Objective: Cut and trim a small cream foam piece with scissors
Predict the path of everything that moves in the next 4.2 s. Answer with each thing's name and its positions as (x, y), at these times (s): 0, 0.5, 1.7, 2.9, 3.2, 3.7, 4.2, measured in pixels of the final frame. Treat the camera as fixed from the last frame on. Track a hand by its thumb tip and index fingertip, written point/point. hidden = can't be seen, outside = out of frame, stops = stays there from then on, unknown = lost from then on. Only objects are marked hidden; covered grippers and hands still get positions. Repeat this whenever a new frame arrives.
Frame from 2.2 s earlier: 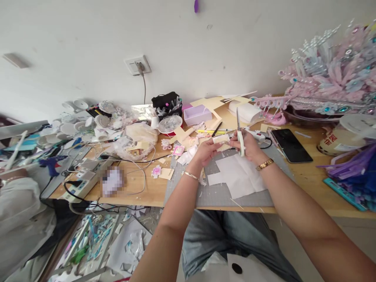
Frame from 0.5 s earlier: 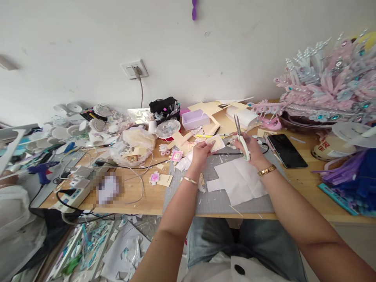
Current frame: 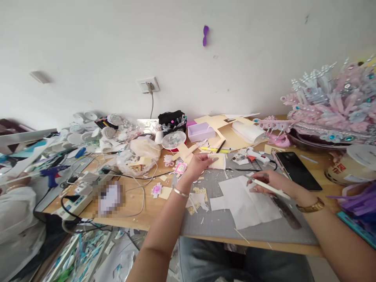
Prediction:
white-handled scissors: (255, 169) (263, 187) (259, 189) (259, 187) (258, 188) stops
cream foam piece with white lace edge: (217, 161) (219, 165) (219, 170) stops
left hand: (219, 157)/(215, 159) (222, 163)/(211, 168) (222, 167)/(210, 175) (221, 167)/(216, 172) stops

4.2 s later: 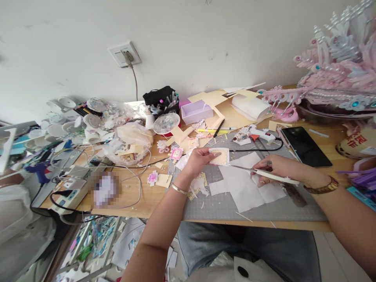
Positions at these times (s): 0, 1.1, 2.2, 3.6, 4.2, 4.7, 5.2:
white-handled scissors: (263, 173) (266, 151) (243, 149) (259, 141) stops
cream foam piece with white lace edge: (219, 157) (215, 153) (226, 154) (236, 148) stops
small white fabric square: (182, 163) (182, 163) (182, 163) (194, 153) (208, 148) (219, 148) (213, 143)
left hand: (223, 154)/(216, 158) (219, 151)/(210, 157) (231, 160)/(224, 151) (196, 161)/(190, 152) (201, 148)/(216, 147) (215, 154)/(225, 148) (224, 149)/(207, 141)
right hand: (255, 185)/(253, 180) (254, 157)/(253, 146) (230, 159)/(237, 149) (242, 148)/(250, 140) (242, 147)/(250, 140) (242, 148)/(249, 141) (240, 149)/(249, 141)

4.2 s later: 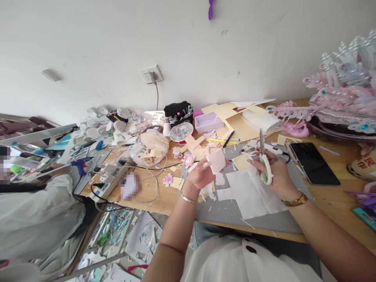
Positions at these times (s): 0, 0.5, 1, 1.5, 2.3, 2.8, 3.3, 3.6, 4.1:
small white fabric square: (217, 161) (225, 163) (221, 156) (209, 164) stops
pink square ornament: (189, 159) (189, 159) (189, 159) (189, 160) (199, 153) (212, 156) (217, 159) (216, 162) (193, 157)
left hand: (211, 161)/(224, 159) (222, 168)/(231, 162) (230, 162)/(216, 153) (197, 162)/(191, 155) (201, 159)/(201, 158) (213, 165)/(206, 156) (217, 168)/(218, 165) (211, 168)/(218, 167) (194, 162)/(188, 158)

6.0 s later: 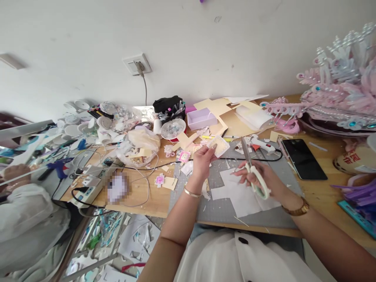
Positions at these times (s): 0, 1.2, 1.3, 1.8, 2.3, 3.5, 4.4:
white-handled scissors: (251, 168) (244, 171) (246, 171) stops
cream foam piece with white lace edge: (219, 146) (228, 131) (230, 131) (232, 131) (232, 131) (233, 131) (230, 129)
left hand: (218, 145)/(214, 153) (230, 128)/(216, 139) (234, 128)/(219, 140) stops
right hand: (243, 174)/(240, 169) (233, 178)/(237, 177) (234, 178)/(238, 177) (234, 180)/(235, 175) stops

